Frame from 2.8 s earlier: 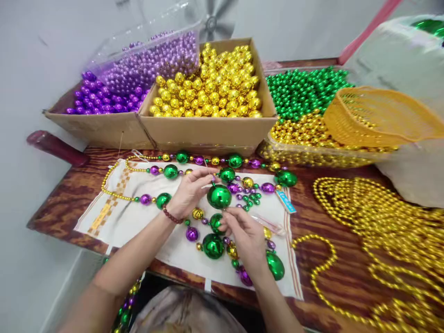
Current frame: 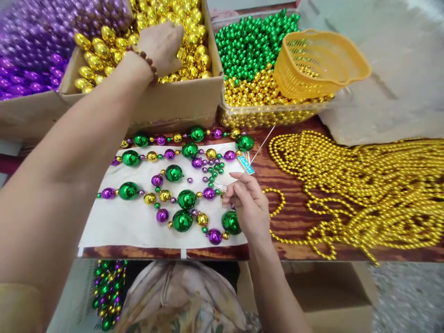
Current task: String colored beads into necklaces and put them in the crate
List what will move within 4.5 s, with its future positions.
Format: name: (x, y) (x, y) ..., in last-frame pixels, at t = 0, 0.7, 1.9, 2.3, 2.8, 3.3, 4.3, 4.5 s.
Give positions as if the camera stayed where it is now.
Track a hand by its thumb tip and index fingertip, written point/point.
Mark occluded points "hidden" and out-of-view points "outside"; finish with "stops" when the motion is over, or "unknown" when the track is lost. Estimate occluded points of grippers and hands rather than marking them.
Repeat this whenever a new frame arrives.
long thin beading needle: (255, 154) (179, 176) (182, 176) (183, 172) (187, 172) (177, 170) (172, 156) (179, 153)
medium gold bead: hidden (164, 144) (182, 165) (193, 189) (194, 191) (193, 182) (188, 176) (186, 175)
small green bead: hidden hidden hidden hidden hidden (155, 142) (166, 164) (173, 164)
left hand: (185, 52)/(187, 49) (152, 138)/(157, 140) (170, 166)/(171, 158) (200, 164)/(201, 163) (214, 166)/(214, 168) (154, 138)/(161, 136) (164, 158)/(174, 157) (174, 154)/(180, 156)
right hand: (236, 183)/(232, 177) (193, 198)/(187, 197) (187, 189)/(182, 189) (196, 199)/(191, 209) (200, 199)/(195, 209) (191, 195)/(186, 198) (181, 184)/(191, 163) (179, 182)/(194, 160)

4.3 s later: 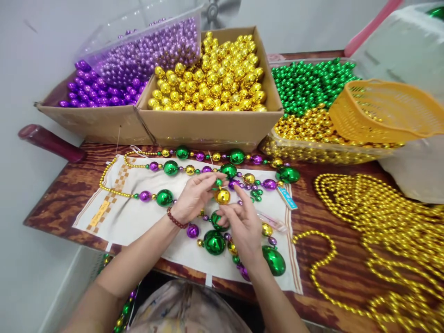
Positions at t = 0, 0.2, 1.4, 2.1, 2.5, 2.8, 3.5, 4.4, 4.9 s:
green, purple and gold bead necklace: (214, 241) (214, 241) (213, 238) (215, 237) (209, 233) (206, 231) (207, 231) (200, 233) (205, 235)
medium gold bead: (223, 196) (222, 194) (198, 193) (190, 201) stops
left hand: (220, 176)/(226, 176) (227, 174)/(229, 177) (215, 181)/(213, 186) (187, 173)/(187, 175) (191, 181)/(193, 186) (176, 180)/(179, 181) (176, 180)/(180, 182) (119, 186)/(126, 190) (151, 191)/(155, 194)
right hand: (224, 204)/(233, 185) (220, 201)/(235, 182) (298, 199)/(295, 197) (279, 203)/(277, 205) (187, 174)/(188, 179) (173, 172)/(174, 176) (171, 170)/(174, 174) (168, 177)/(167, 181) (146, 184)/(147, 189)

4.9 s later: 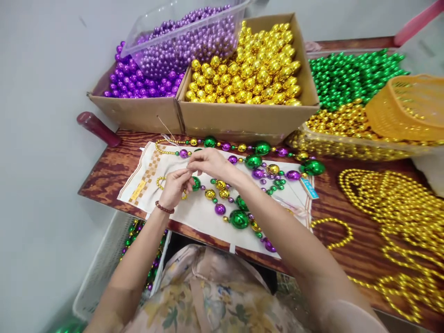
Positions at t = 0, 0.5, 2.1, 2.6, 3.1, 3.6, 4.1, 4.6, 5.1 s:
green, purple and gold bead necklace: (234, 213) (234, 211) (232, 207) (227, 205) (223, 205) (224, 206) (232, 204) (239, 208) (240, 208)
blue thread snips: (309, 188) (309, 188) (304, 187) (201, 156) (191, 160) (190, 161) (309, 191) (307, 188) (311, 185)
left hand: (194, 172)/(194, 175) (199, 171)/(198, 172) (187, 179)/(189, 182) (186, 179)/(189, 183) (189, 182)/(191, 186) (189, 184)/(191, 187) (205, 183)/(206, 188) (214, 185)/(213, 189) (212, 186)/(211, 189)
right hand: (190, 166)/(190, 170) (189, 155)/(189, 159) (305, 189)/(300, 193) (196, 159)/(207, 163) (184, 163)/(201, 162) (189, 161)/(197, 165) (316, 197)/(318, 201) (312, 200)/(313, 199) (312, 196)/(313, 194)

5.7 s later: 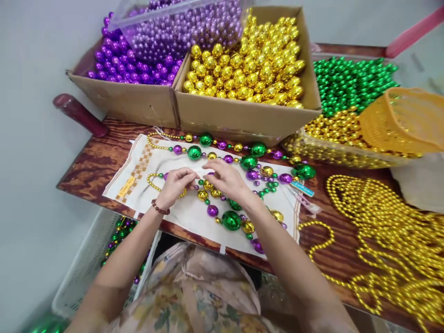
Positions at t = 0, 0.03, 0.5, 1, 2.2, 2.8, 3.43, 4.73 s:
green, purple and gold bead necklace: (225, 213) (226, 213) (222, 210) (222, 211) (223, 212) (224, 209) (223, 209) (249, 231)
large green bead: (234, 203) (234, 203) (234, 203) (234, 203) (234, 203) (234, 203) hidden (257, 213)
medium gold bead: (208, 184) (208, 184) (208, 184) hidden hidden hidden (205, 174) (290, 118)
left hand: (198, 174)/(199, 179) (198, 173)/(198, 178) (191, 171)/(191, 175) (191, 172)/(190, 171) (193, 166)/(188, 166) (195, 168)/(191, 169) (176, 156)/(174, 160) unknown
right hand: (206, 175)/(203, 175) (201, 174)/(198, 175) (193, 169)/(194, 172) (194, 179)/(194, 184) (197, 178)/(194, 180) (192, 174)/(187, 172) (208, 170)/(210, 176) unknown

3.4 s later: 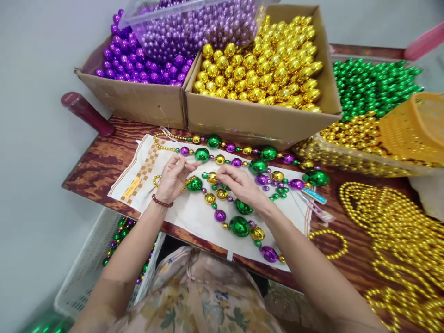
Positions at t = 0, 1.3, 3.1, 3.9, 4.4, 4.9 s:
green, purple and gold bead necklace: (234, 216) (299, 266) (234, 223) (244, 229) (242, 226) (245, 232)
large green bead: hidden (309, 244) (200, 213) (196, 219) (202, 225) (205, 227)
medium gold bead: (213, 178) hidden (217, 199) (207, 205) (203, 205) (207, 206)
small green bead: (205, 175) hidden (221, 191) hidden hidden hidden

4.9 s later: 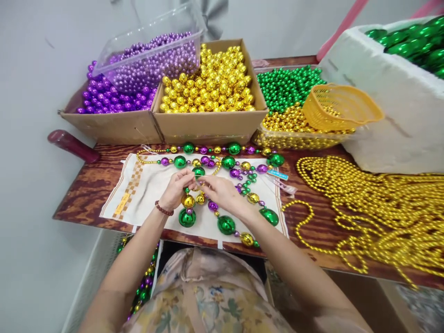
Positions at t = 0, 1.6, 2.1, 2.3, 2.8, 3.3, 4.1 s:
green, purple and gold bead necklace: (219, 213) hidden hidden hidden (181, 176) hidden hidden

